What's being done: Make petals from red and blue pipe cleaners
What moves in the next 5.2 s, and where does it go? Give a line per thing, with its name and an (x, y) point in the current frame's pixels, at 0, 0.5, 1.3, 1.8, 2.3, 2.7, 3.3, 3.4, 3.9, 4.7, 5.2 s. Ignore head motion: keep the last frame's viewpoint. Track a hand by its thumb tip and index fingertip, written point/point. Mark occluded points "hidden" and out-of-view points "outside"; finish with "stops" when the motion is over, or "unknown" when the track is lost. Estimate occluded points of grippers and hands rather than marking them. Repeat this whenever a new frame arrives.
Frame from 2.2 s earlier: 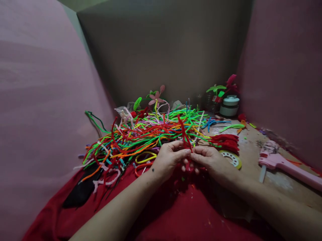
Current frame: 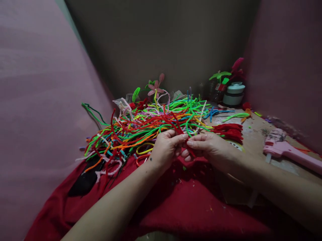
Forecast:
red pipe cleaner petal: (184, 139) (178, 134) (191, 138) (191, 140) (188, 139) (193, 134) (188, 134) (187, 136) (188, 136) (191, 141) (192, 142)
left hand: (235, 133)/(224, 142) (233, 132)/(225, 139) (236, 143)/(237, 146) (236, 146)/(231, 151) (237, 140)/(236, 138) (239, 141)/(232, 148) (231, 134)/(228, 141) (229, 133)/(226, 140) (234, 141)/(228, 147) (234, 139)/(232, 146) (234, 136)/(232, 139)
right hand: (232, 143)/(229, 148) (229, 140)/(228, 147) (238, 145)/(241, 150) (239, 149)/(241, 157) (238, 142)/(240, 150) (240, 146)/(240, 154) (235, 141)/(238, 149) (234, 142)/(239, 151) (238, 138)/(230, 132) (235, 146)/(237, 156) (232, 147)/(235, 154)

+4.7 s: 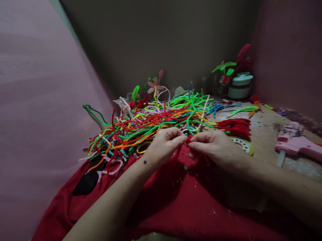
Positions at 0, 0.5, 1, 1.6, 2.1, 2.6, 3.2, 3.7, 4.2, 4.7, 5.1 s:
red pipe cleaner petal: (188, 141) (189, 141) (188, 146) (189, 148) (193, 147) (199, 133) (194, 134) (194, 135) (194, 136) (192, 137) (192, 133)
left hand: (233, 137)/(231, 145) (234, 133)/(232, 137) (235, 136)/(232, 144) (235, 134)/(230, 142) (237, 134)/(236, 135) (242, 149)/(251, 148) (235, 143)/(238, 143) (236, 149)/(234, 153) (238, 155)/(240, 157) (243, 154)/(242, 156) (242, 139)/(235, 138)

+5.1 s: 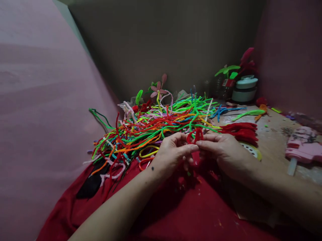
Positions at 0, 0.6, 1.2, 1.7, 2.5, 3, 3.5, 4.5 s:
red pipe cleaner petal: (195, 137) (197, 139) (202, 138) (205, 144) (194, 133) (196, 135) stops
left hand: (246, 144)/(239, 143) (247, 150)/(242, 149) (250, 155)/(246, 146) (249, 149)/(247, 154) (237, 140)/(234, 139) (243, 146)/(239, 146) (241, 149)/(238, 147) (243, 145)/(242, 143)
right hand: (241, 144)/(242, 148) (241, 143)/(243, 151) (246, 141)/(248, 142) (247, 129)/(248, 140) (240, 143)/(243, 145) (243, 137)/(245, 143) (243, 143)/(243, 149) (242, 137)/(246, 145)

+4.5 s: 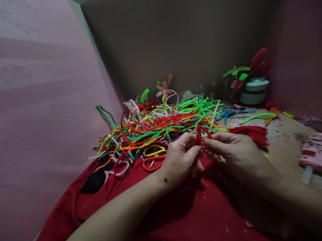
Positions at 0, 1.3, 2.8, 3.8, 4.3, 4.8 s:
red pipe cleaner petal: (202, 135) (205, 145) (198, 146) (199, 145) (198, 146) (200, 143)
left hand: (250, 147)/(249, 145) (242, 155)/(243, 153) (245, 142)/(244, 146) (246, 142)/(243, 146) (245, 139)/(237, 148) (249, 142)/(243, 151)
right hand: (250, 138)/(253, 146) (252, 136)/(255, 142) (246, 151)/(246, 154) (246, 148)/(249, 157) (245, 154)/(246, 160) (247, 154)/(252, 159)

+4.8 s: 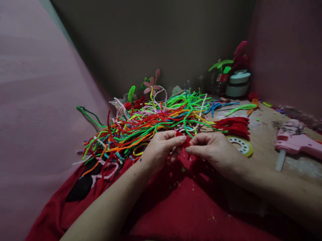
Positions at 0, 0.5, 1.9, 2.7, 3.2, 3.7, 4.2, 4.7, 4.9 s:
red pipe cleaner petal: (185, 143) (185, 144) (182, 143) (185, 139) (187, 142) (188, 144) (188, 151) (189, 140) (191, 136)
left hand: (234, 137)/(229, 146) (236, 137)/(231, 148) (236, 142)/(231, 146) (235, 148)/(233, 149) (237, 141)/(231, 147) (237, 142)/(234, 147) (236, 137)/(234, 146) (232, 132)/(230, 138) (238, 144)/(229, 150)
right hand: (233, 149)/(238, 153) (236, 144)/(237, 154) (232, 154)/(235, 157) (233, 149)/(238, 154) (233, 150)/(237, 157) (234, 154)/(238, 162) (233, 156)/(240, 165) (231, 144)/(239, 155) (233, 139)/(240, 150)

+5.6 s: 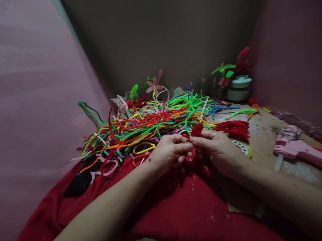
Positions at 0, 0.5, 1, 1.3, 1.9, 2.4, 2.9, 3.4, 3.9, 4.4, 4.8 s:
red pipe cleaner petal: (196, 133) (196, 134) (192, 137) (189, 140) (189, 140) (194, 136) (198, 136) (199, 138) (198, 137) (199, 139) (200, 134)
left hand: (243, 144)/(237, 148) (247, 147)/(241, 149) (234, 135)/(231, 143) (240, 140)/(236, 145) (237, 137)/(234, 141) (238, 136)/(233, 140) (241, 144)/(235, 144) (236, 142)/(237, 144) (237, 139)/(236, 148) (236, 148)/(235, 153) (232, 136)/(232, 138)
right hand: (235, 138)/(238, 144) (237, 138)/(243, 144) (236, 142)/(245, 151) (233, 148)/(238, 156) (235, 150)/(244, 158) (235, 140)/(244, 150) (236, 141)/(237, 141) (236, 141)/(238, 143) (236, 140)/(241, 148) (236, 143)/(242, 148) (238, 136)/(243, 140)

